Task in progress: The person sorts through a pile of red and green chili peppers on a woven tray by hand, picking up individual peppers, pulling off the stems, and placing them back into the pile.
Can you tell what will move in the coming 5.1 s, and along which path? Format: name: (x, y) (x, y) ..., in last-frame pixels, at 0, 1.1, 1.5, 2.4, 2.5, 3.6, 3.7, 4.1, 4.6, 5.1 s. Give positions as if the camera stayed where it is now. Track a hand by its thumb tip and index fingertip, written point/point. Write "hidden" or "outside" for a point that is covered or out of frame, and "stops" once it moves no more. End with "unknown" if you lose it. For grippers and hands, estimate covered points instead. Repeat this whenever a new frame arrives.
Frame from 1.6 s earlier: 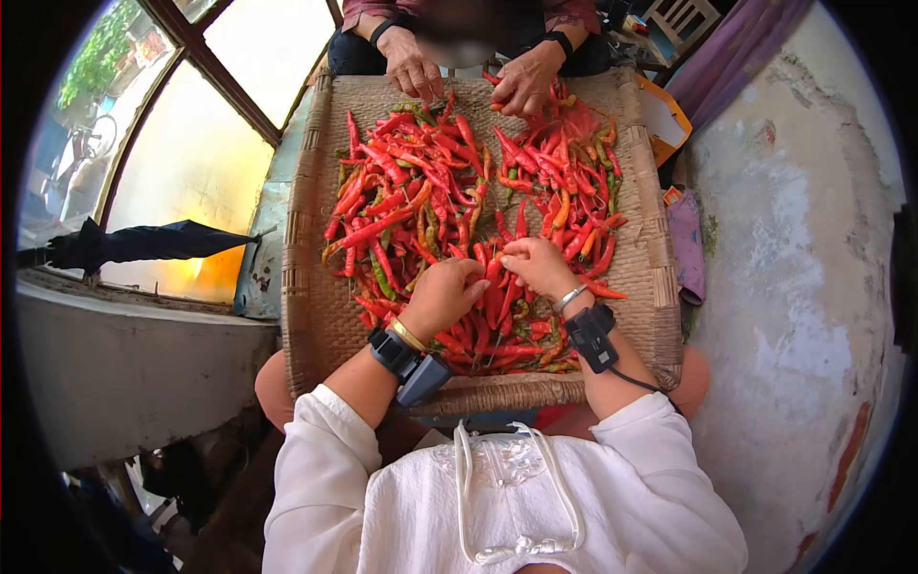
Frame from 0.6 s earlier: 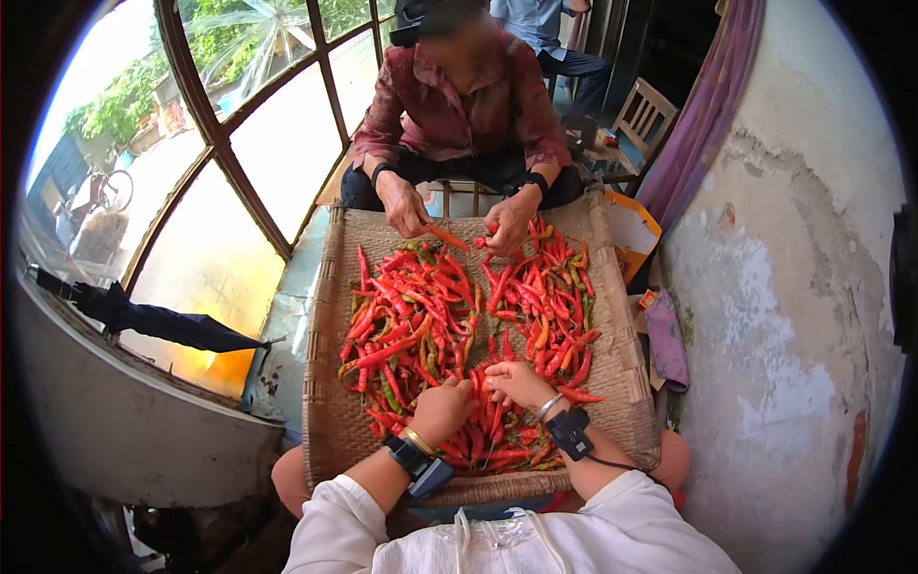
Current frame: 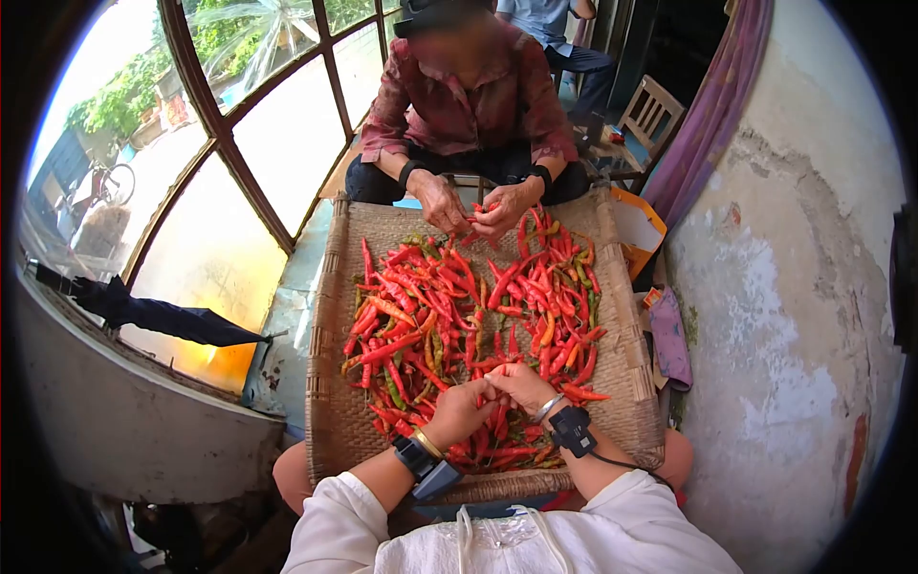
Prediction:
left hand: (494, 405)/(491, 397) (476, 390)/(467, 381) (491, 389)/(489, 341) (483, 439)/(478, 425) (494, 443)/(495, 413) (490, 408)/(490, 394) (489, 410)/(486, 390) (486, 410)/(481, 387) (490, 418)/(490, 405) (500, 427)/(499, 426)
right hand: (488, 372)/(489, 386) (534, 333)/(526, 335) (516, 385)/(517, 370) (538, 424)/(550, 418) (526, 421)/(532, 416) (505, 386)/(502, 382) (511, 385)/(506, 382) (517, 385)/(519, 368) (524, 402)/(532, 396) (499, 386)/(503, 395)

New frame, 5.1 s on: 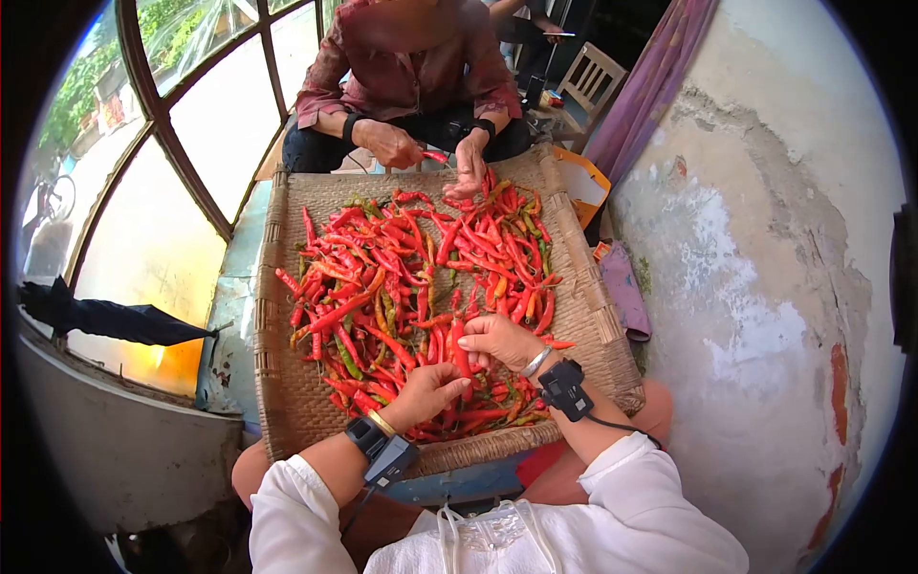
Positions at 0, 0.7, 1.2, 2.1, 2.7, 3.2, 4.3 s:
orange-red chili pepper: hidden hidden hidden hidden (445, 333) (476, 310) (477, 273)
left hand: (467, 384)/(466, 384) (450, 377)/(450, 362) (457, 375)/(457, 352) (445, 363)/(442, 354) (452, 395)/(443, 394) (432, 389)/(413, 387) (471, 373)/(460, 364)
right hand: (460, 338)/(466, 348) (454, 367)/(451, 354) (455, 362)/(458, 368) (501, 283)/(497, 273) (453, 352)/(469, 352) (479, 306)/(479, 311) (461, 339)/(456, 331)

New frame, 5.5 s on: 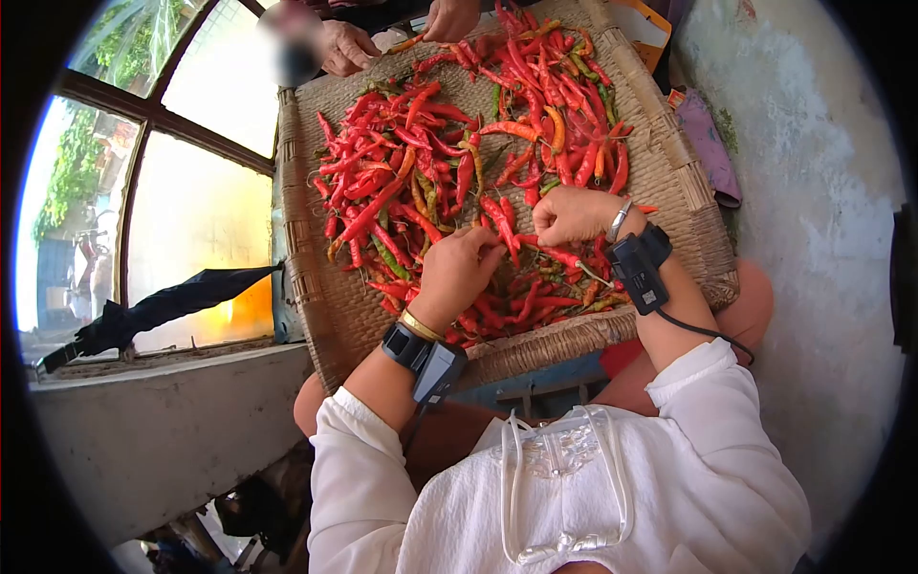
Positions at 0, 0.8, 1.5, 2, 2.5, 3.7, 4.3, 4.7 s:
red chili pepper: hidden hidden hidden hidden (494, 223) (471, 223) (511, 169) hidden
left hand: (499, 252)/(494, 244) (500, 270)/(491, 259) (458, 230)/(449, 212) (433, 222)/(414, 221) (473, 224)/(456, 207) (469, 226)/(452, 199) (481, 261)/(459, 255) (479, 274)/(466, 270)
right hand: (543, 242)/(553, 241) (513, 224)/(521, 223) (500, 230)/(499, 216) (498, 241)/(498, 224) (506, 201)/(506, 207) (482, 233)/(476, 237) (508, 174)/(504, 179) (507, 172)/(499, 171)

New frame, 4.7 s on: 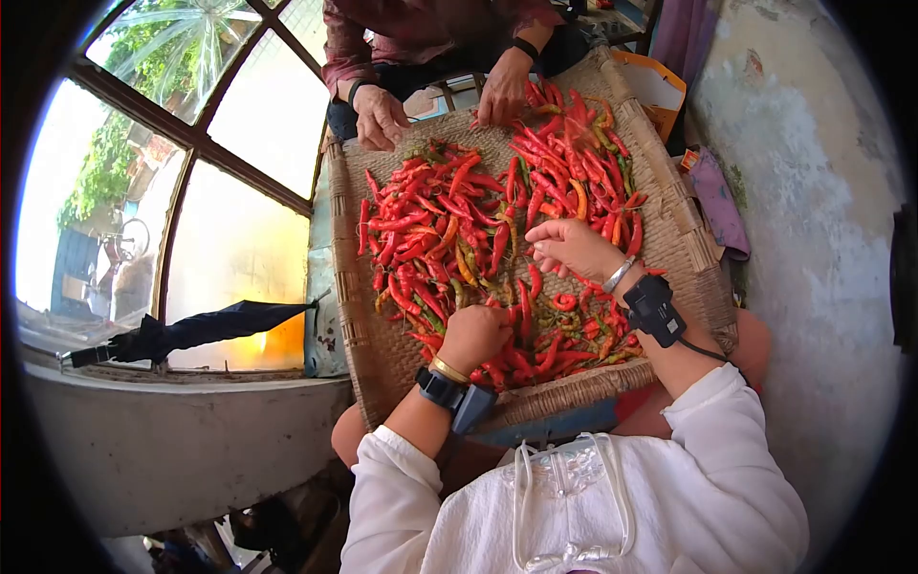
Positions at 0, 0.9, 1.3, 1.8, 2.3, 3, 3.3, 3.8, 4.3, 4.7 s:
red chili pepper: hidden hidden hidden (512, 311) (512, 290) (536, 234) hidden hidden hidden hidden
red chili pepper: hidden hidden hidden hidden hidden hidden (502, 292) (528, 261) hidden hidden
left hand: (509, 330)/(498, 326) (486, 308)/(477, 305) (507, 328)/(486, 328) (520, 325)/(510, 322) (523, 319)/(511, 315) (516, 304)/(512, 304) (499, 290)/(498, 288) (484, 288)/(480, 277) (496, 295)/(501, 263) (500, 293)/(505, 280)
right hand: (537, 246)/(530, 242) (575, 207)/(561, 201) (535, 312)/(535, 307) (522, 308)/(541, 303) (513, 307)/(525, 304) (546, 238)/(542, 228) (533, 278)/(516, 244) (528, 282)/(531, 285) (533, 240)/(526, 218) (536, 280)/(535, 277)

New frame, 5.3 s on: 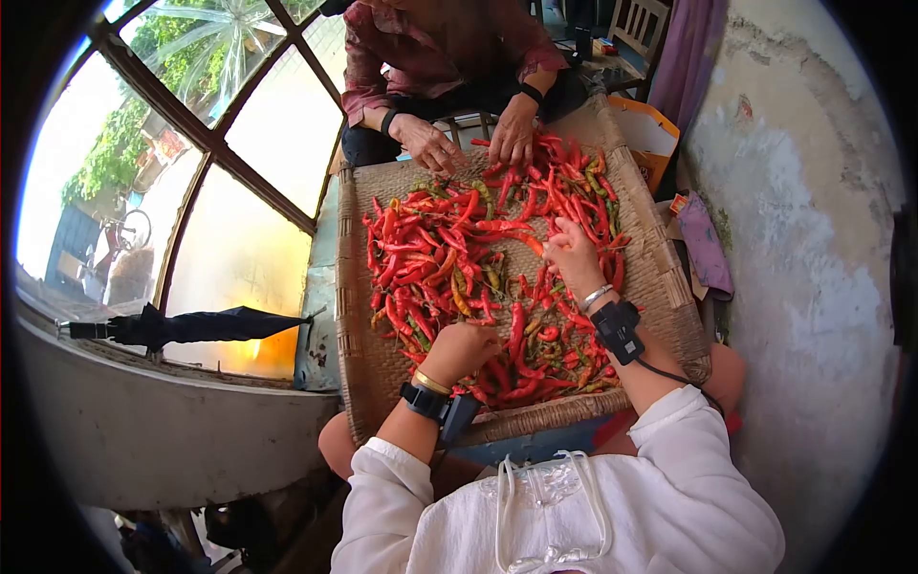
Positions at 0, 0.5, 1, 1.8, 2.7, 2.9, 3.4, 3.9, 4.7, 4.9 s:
orange-red chili pepper: hidden hidden hidden hidden (485, 302) (488, 306) (517, 307) hidden hidden hidden
left hand: (495, 348)/(492, 343) (431, 334)/(415, 322) (458, 339)/(454, 328) (433, 313)/(414, 291) (493, 336)/(509, 311) (502, 339)/(517, 319) (517, 340)/(517, 319) (478, 321)/(474, 308) (473, 332)/(468, 325) (479, 327)/(476, 322)
right hand: (545, 240)/(551, 221) (494, 379)/(487, 360) (501, 356)/(510, 349) (527, 274)/(522, 272) (506, 297)/(500, 305) (507, 300)/(506, 317) (518, 319)/(527, 324) (559, 233)/(553, 231) (542, 274)/(541, 279) (534, 264)/(545, 242)

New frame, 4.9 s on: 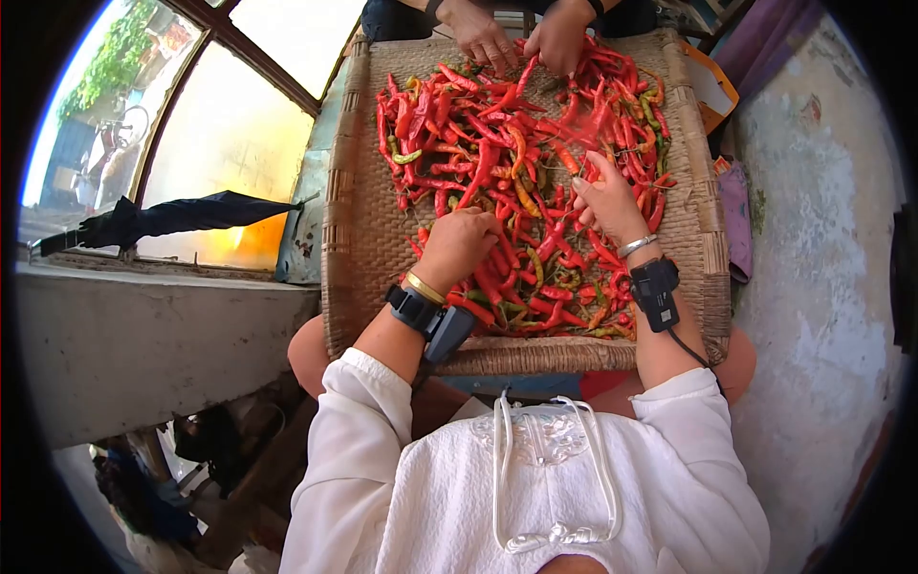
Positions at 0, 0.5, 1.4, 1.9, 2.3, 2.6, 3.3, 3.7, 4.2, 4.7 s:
red chili pepper: hidden hidden hidden hidden hidden hidden hidden (506, 207) (511, 205) (526, 224)
left hand: (495, 238)/(492, 231) (501, 215)/(498, 197) (535, 243)/(533, 225) (512, 236)/(509, 212) (531, 246)/(533, 217) (506, 233)/(503, 210) (529, 237)/(522, 218) (491, 217)/(485, 193) (496, 231)/(510, 216) (521, 225)/(527, 209)
right hand: (574, 178)/(588, 158) (551, 194)/(552, 204) (552, 189)/(548, 205) (570, 217)/(556, 197) (539, 230)/(538, 234) (592, 165)/(581, 158) (561, 186)/(558, 195) (548, 201)/(544, 197) (531, 220)/(528, 215) (520, 244)/(524, 245)

